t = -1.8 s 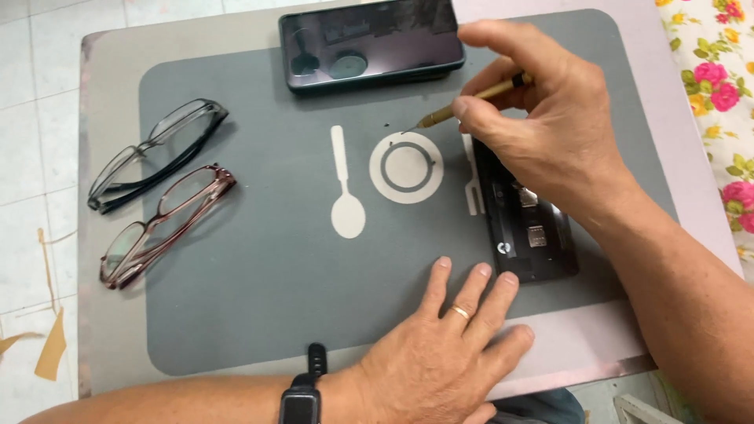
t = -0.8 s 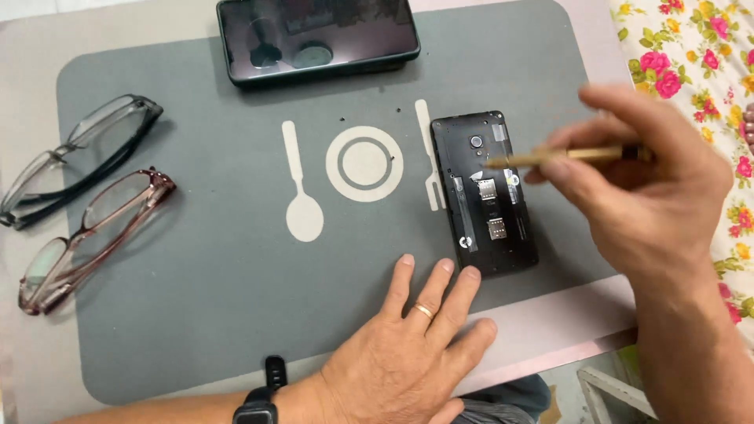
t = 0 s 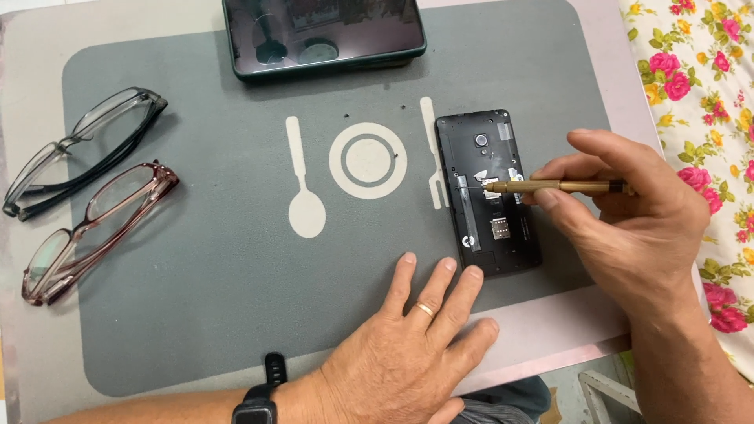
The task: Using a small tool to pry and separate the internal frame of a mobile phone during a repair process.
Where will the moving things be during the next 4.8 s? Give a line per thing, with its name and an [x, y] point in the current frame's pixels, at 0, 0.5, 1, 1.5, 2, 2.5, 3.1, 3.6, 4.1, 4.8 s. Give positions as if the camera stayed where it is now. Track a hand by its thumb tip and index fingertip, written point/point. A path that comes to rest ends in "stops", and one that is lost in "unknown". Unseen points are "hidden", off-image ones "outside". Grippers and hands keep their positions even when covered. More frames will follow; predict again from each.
gold precision screwdriver: [551, 186] [548, 187] [550, 187] [548, 185] [544, 184] [484, 171] [503, 157] [502, 159] stops
right hand: [542, 190]/[578, 136] [537, 192]/[570, 139] [539, 187]/[574, 135] [539, 184]/[569, 133] [539, 185]/[560, 130] [497, 169]/[440, 136] [469, 153]/[450, 123] [476, 164]/[436, 131] [464, 159]/[444, 127] [460, 131]/[462, 118]

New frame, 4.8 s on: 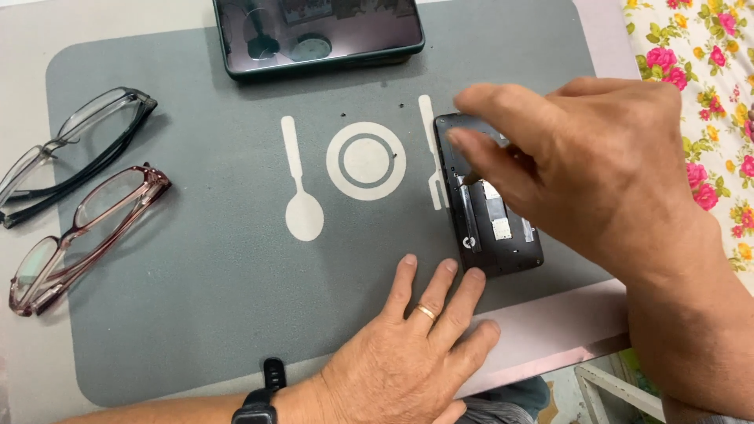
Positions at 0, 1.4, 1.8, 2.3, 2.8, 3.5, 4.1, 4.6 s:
gold precision screwdriver: [501, 163] hidden hidden hidden hidden [476, 177] [474, 176] hidden
right hand: [461, 130]/[463, 116] [476, 154]/[427, 135] [465, 159]/[425, 144] [462, 157]/[433, 137] [448, 147]/[450, 135] [482, 167]/[424, 142] [493, 146]/[448, 125] [480, 149]/[452, 148]

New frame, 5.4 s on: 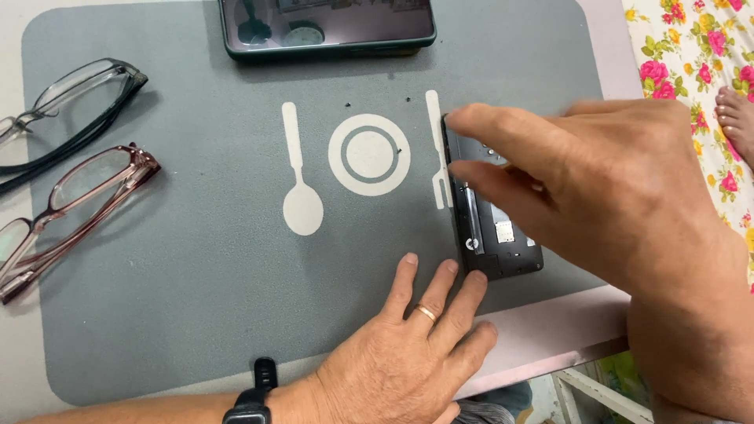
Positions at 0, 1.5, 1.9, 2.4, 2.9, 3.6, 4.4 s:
gold precision screwdriver: hidden [498, 177] [518, 176] [501, 178] [506, 179] [495, 178] [481, 185]
right hand: [469, 153]/[465, 128] [514, 167]/[485, 119] [508, 159]/[494, 118] [488, 167]/[462, 140] [500, 166]/[473, 150] [506, 152]/[463, 135] [498, 183]/[445, 153]

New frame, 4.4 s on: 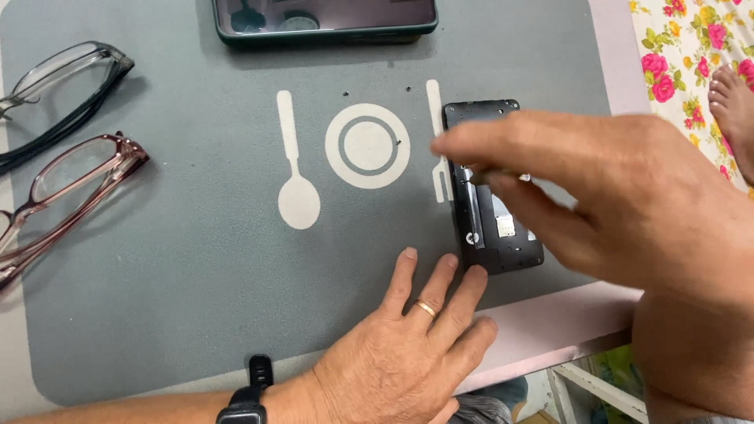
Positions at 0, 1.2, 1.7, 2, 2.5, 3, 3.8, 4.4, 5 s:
gold precision screwdriver: [485, 177] hidden [521, 160] [501, 173] [511, 156] [511, 154] [506, 172] [517, 165] [520, 170]
left hand: [451, 398]/[480, 321] [448, 406]/[491, 325] [455, 403]/[490, 322] [452, 401]/[485, 322] [454, 396]/[481, 323] [477, 343]/[476, 320] [480, 336]/[475, 324] [476, 344]/[483, 321] [471, 380]/[485, 325]
right hand: [502, 175]/[449, 144] [507, 151]/[470, 118] [506, 148]/[467, 108] [507, 143]/[467, 126] [503, 146]/[479, 124] [512, 151]/[516, 102] [492, 174]/[509, 132] [489, 167]/[507, 122] [504, 166]/[495, 138]

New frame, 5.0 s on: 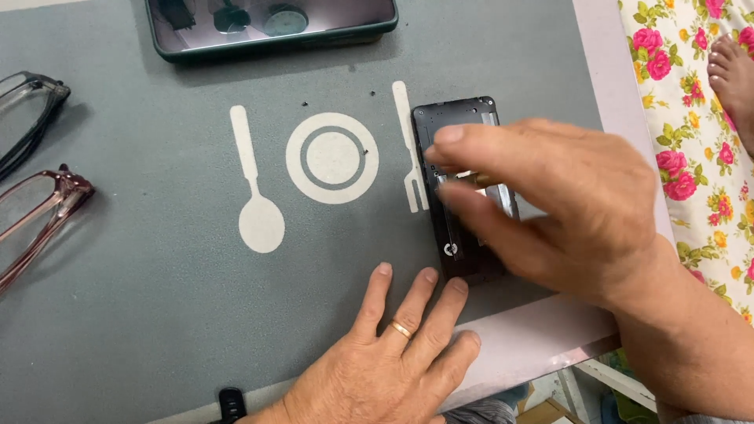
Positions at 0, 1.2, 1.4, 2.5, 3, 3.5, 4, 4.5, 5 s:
gold precision screwdriver: [481, 180] [504, 154] [477, 179] [493, 170] [491, 171] [470, 183] [470, 179] [489, 175] [471, 185]
left hand: [454, 396]/[465, 338] [457, 366]/[464, 336] [455, 366]/[463, 336] [457, 377]/[461, 334] [456, 389]/[460, 334] [454, 401]/[466, 334] [457, 395]/[465, 335] [455, 398]/[467, 335] [458, 383]/[464, 335]
right hand: [465, 175]/[449, 148] [480, 154]/[485, 132] [497, 154]/[462, 162] [463, 167]/[444, 136] [468, 166]/[444, 134] [480, 157]/[452, 137] [497, 146]/[460, 147] [477, 143]/[451, 139] [504, 155]/[447, 147]

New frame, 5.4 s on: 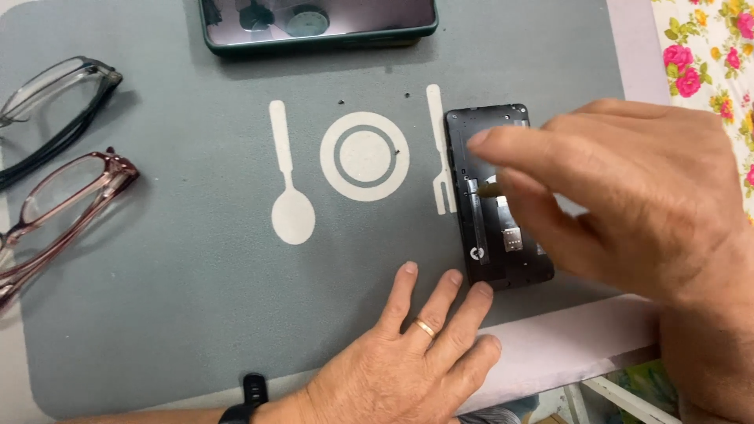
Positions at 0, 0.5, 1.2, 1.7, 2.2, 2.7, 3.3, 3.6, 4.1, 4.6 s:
gold precision screwdriver: [495, 188] [499, 189] hidden hidden hidden [521, 187] [520, 183] [496, 188] [499, 191] [502, 183]
left hand: [474, 371]/[482, 340] [477, 372]/[485, 341] [481, 401]/[483, 343] [476, 367]/[487, 341] [478, 383]/[487, 341] [475, 400]/[489, 343] [477, 386]/[483, 340] [476, 389]/[481, 340] [467, 414]/[486, 341] outside/[493, 349]
right hand: [518, 156]/[486, 144] [521, 173]/[477, 152] [524, 176]/[487, 164] [516, 187]/[485, 175] [500, 162]/[492, 144] [512, 165]/[484, 151] [506, 166]/[479, 139] [519, 181]/[474, 163] [518, 178]/[480, 160] [554, 182]/[537, 200]

